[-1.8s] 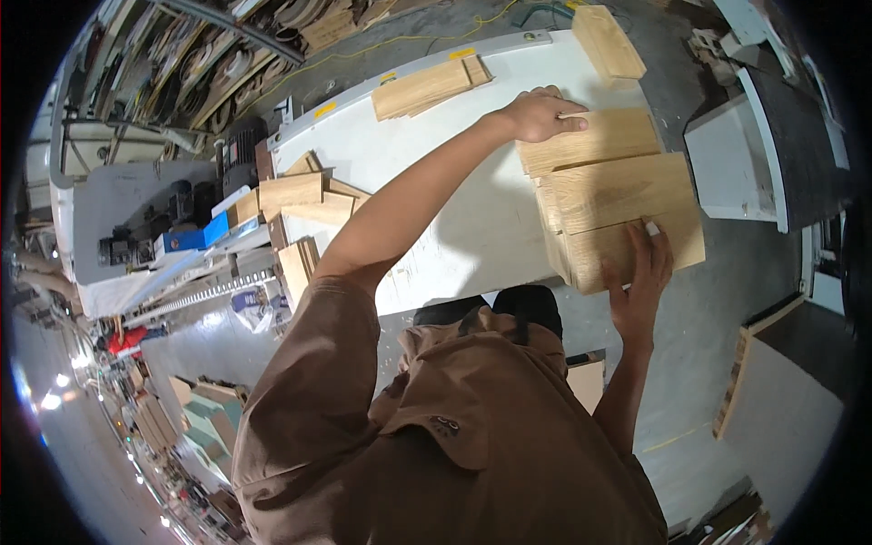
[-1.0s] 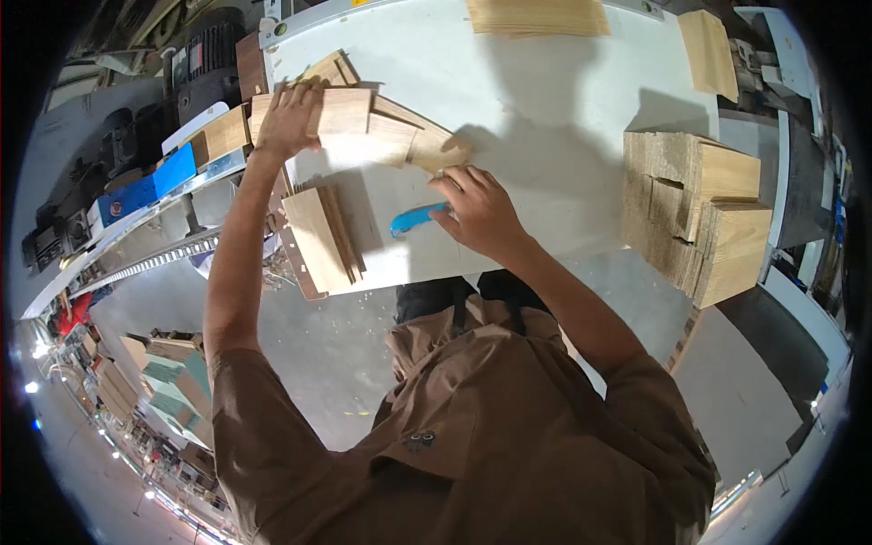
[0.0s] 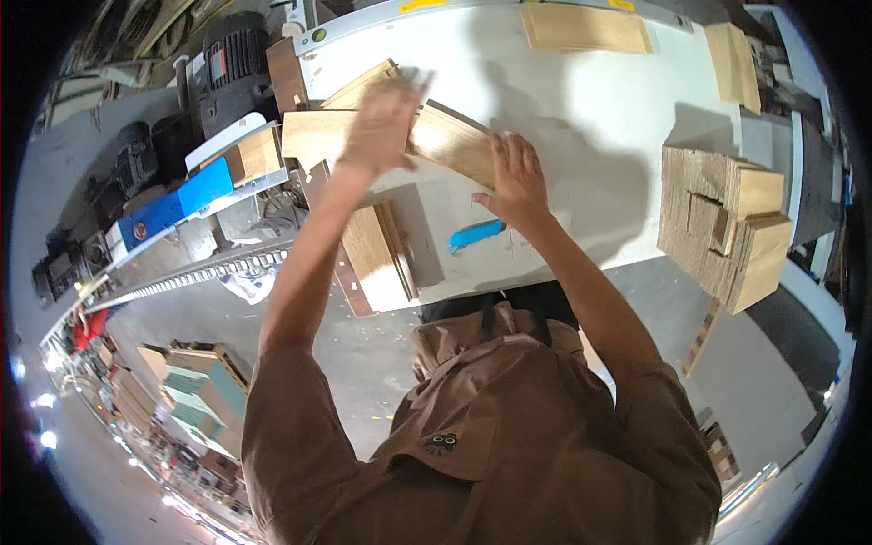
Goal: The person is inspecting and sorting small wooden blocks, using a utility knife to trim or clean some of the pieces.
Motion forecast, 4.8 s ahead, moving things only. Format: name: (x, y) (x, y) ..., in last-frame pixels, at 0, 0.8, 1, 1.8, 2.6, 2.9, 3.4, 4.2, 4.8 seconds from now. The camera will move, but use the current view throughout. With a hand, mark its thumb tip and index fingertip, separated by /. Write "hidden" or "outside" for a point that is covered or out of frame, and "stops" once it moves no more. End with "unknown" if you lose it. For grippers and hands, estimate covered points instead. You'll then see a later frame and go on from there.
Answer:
bundle of small oak-look boards: (456, 143) (557, 151) (557, 167) (622, 192) (614, 192) (613, 191) (609, 191) (619, 192) (650, 231)
few loose oak-look boards: (357, 98) (363, 111) (397, 94) hidden hidden hidden hidden hidden hidden
left hand: (417, 166)/(427, 75) (363, 127)/(343, 93) (407, 111)/(375, 90) (550, 181)/(540, 141) (509, 193)/(486, 134) (505, 169)/(475, 137) (489, 164)/(474, 140) (538, 205)/(529, 136) (562, 214)/(561, 165)
right hand: (481, 188)/(496, 135) (556, 186)/(552, 126) (551, 192)/(547, 134) (571, 178)/(570, 159) (598, 197)/(629, 157) (581, 201)/(604, 157) (604, 186)/(594, 158) (581, 206)/(618, 147) (604, 234)/(619, 178)

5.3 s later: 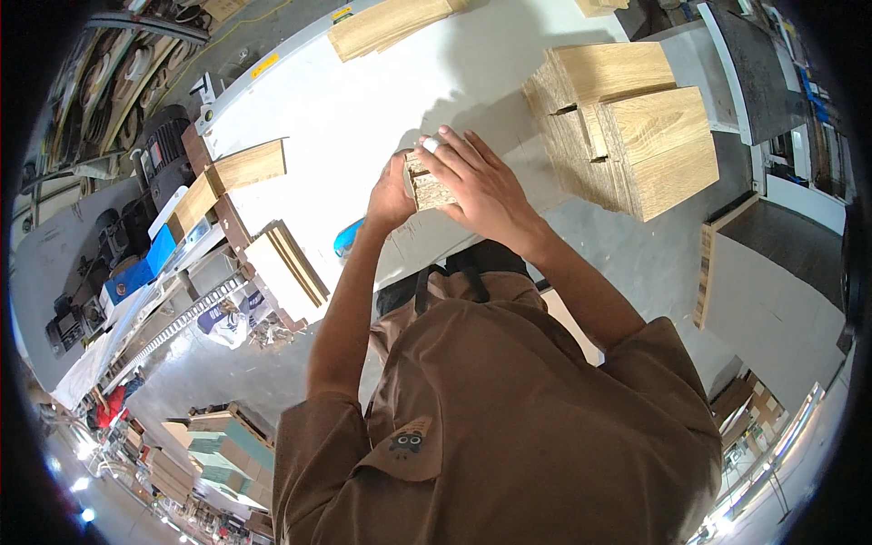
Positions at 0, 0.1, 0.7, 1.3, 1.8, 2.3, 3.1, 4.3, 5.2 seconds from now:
blue utility knife: (349, 237) (349, 237) (349, 237) (349, 237) (349, 237) (349, 237) (349, 237) (378, 218) (376, 210)
bundle of small oak-look boards: (431, 180) (432, 182) (431, 178) (440, 180) (448, 186) (444, 187) (447, 186) (439, 192) (435, 191)
thin stack of oak-look boards: hidden hidden hidden (424, 147) (386, 123) (272, 284) stops
stack of small oak-look boards: (249, 165) (249, 165) (249, 165) (249, 165) (249, 165) (249, 165) (246, 165) (322, 162) (322, 162)
left hand: (435, 188)/(414, 155) (436, 192)/(414, 155) (388, 151)/(411, 137) (423, 168)/(426, 131) (380, 134)/(368, 114) (261, 274)/(269, 272) (256, 187)/(232, 139) (379, 229)/(361, 196) (393, 179)/(404, 171)
right hand: (443, 201)/(422, 152) (441, 203)/(421, 155) (441, 199)/(429, 164) (451, 202)/(431, 149) (464, 202)/(454, 164) (466, 202)/(453, 165) (473, 201)/(464, 167) (450, 204)/(439, 168) (449, 204)/(444, 168)

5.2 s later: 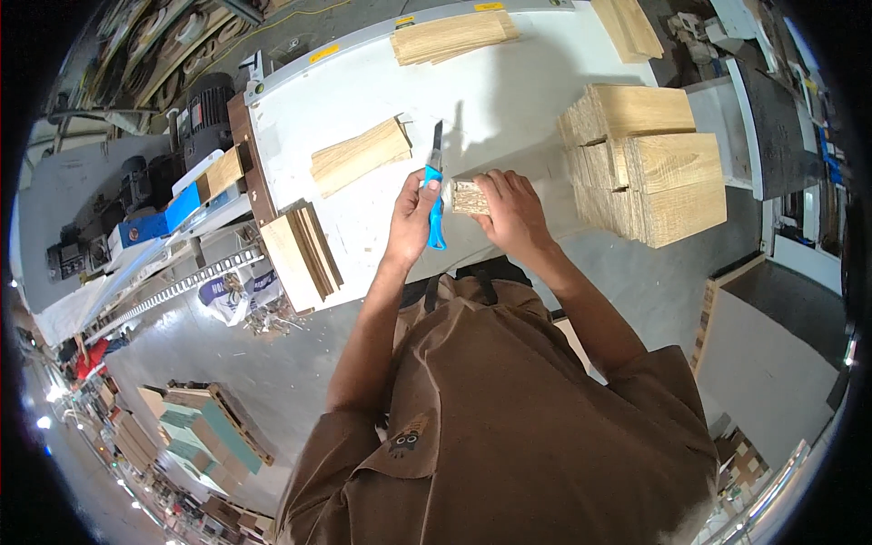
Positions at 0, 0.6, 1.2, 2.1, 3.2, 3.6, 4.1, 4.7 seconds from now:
blue utility knife: (433, 184) (471, 161) (425, 225) (447, 222) (438, 205) (441, 198) (414, 155) (429, 164)
left hand: (432, 179)/(441, 175) (442, 182)/(427, 179) (402, 238)/(402, 229) (428, 245)/(423, 212) (427, 222)/(424, 191) (433, 214)/(429, 185) (421, 156)/(410, 156) (441, 165)/(455, 143)

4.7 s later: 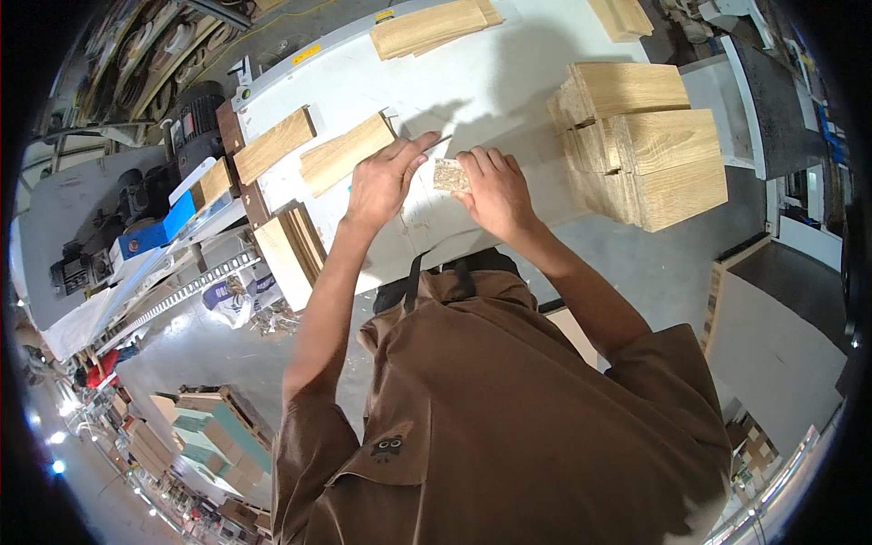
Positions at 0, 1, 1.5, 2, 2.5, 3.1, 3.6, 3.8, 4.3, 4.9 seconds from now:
blue utility knife: (409, 157) (376, 233) stops
bundle of small oak-look boards: (454, 176) (458, 186) (419, 302) (610, 71) (645, 78) stops
stack of small oak-look boards: (345, 153) (345, 153) (345, 153) (345, 153) (345, 153) (345, 153) (345, 153) (345, 153) (355, 146) (363, 151)
pair of oak-look boards: (274, 144) (274, 144) (274, 144) (274, 144) (274, 144) (274, 144) (280, 141) (278, 144) (322, 151) hidden
left hand: (423, 157)/(436, 133) (413, 216)/(403, 185) (412, 266)/(430, 256) (575, 42)/(542, 26) (630, 57)/(582, 53) (525, 13)/(500, 9) (300, 166)/(271, 128) (281, 182)/(263, 132) (358, 162)/(346, 121) (239, 200)/(219, 158)
right hand: (461, 194)/(462, 160) (460, 203)/(474, 163) (461, 306)/(410, 285) (693, 211)/(725, 201) (663, 203)/(649, 193) (678, 232)/(662, 212) (604, 266)/(600, 261) (561, 290)/(563, 278) (523, 294)/(531, 274) (534, 276)/(535, 263)

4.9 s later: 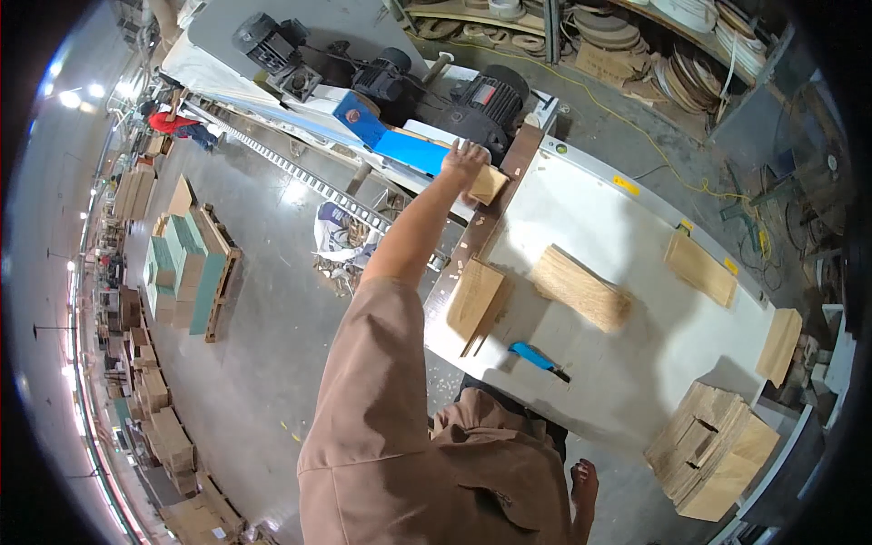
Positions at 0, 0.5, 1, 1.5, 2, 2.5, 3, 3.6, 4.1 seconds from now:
stack of small oak-look boards: (580, 287) (575, 277) (571, 289) (572, 292) (561, 309) (593, 315) stops
left hand: (465, 200)/(487, 152) (572, 284)/(585, 248) (566, 299)/(575, 263) (580, 298)/(574, 270) (582, 317)/(570, 285) (582, 328)/(607, 303) (544, 315)/(553, 274) (544, 289)/(550, 271) (555, 306)/(551, 266)
right hand: (573, 469)/(580, 460) (575, 414)/(578, 404) (562, 306)/(551, 309) (590, 298)/(569, 291) (589, 327)/(568, 311) (573, 332)/(581, 341) (632, 332)/(658, 329) (645, 341)/(635, 325) (651, 346)/(645, 331)

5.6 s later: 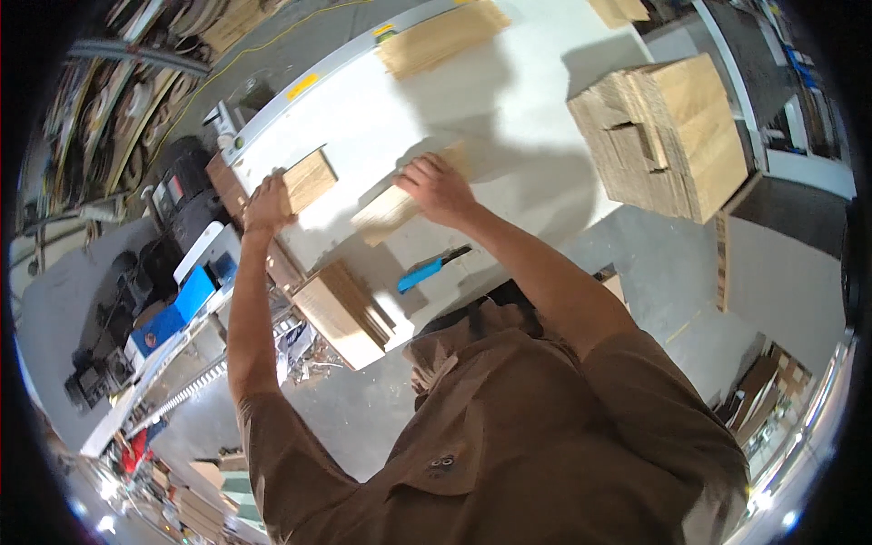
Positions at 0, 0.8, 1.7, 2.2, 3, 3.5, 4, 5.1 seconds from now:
stack of small oak-look boards: (406, 195) (418, 183) (402, 186) (424, 171) (454, 183) (443, 197) (459, 202) (462, 190)
small oak-look board: (297, 187) (442, 160) hidden hidden hidden hidden hidden hidden
left hand: (295, 219)/(280, 169) (386, 194)/(382, 178) (389, 218)/(349, 205) (428, 212)/(363, 171) (464, 232)/(431, 168) (453, 215)/(444, 182) (462, 211)/(451, 177) (430, 163)/(439, 151)
right hand: (418, 191)/(398, 179) (414, 186)/(388, 164) (447, 196)/(435, 128) (457, 196)/(455, 124) (474, 235)/(465, 152) (459, 220)/(460, 162) (472, 246)/(465, 158) (474, 226)/(466, 172)

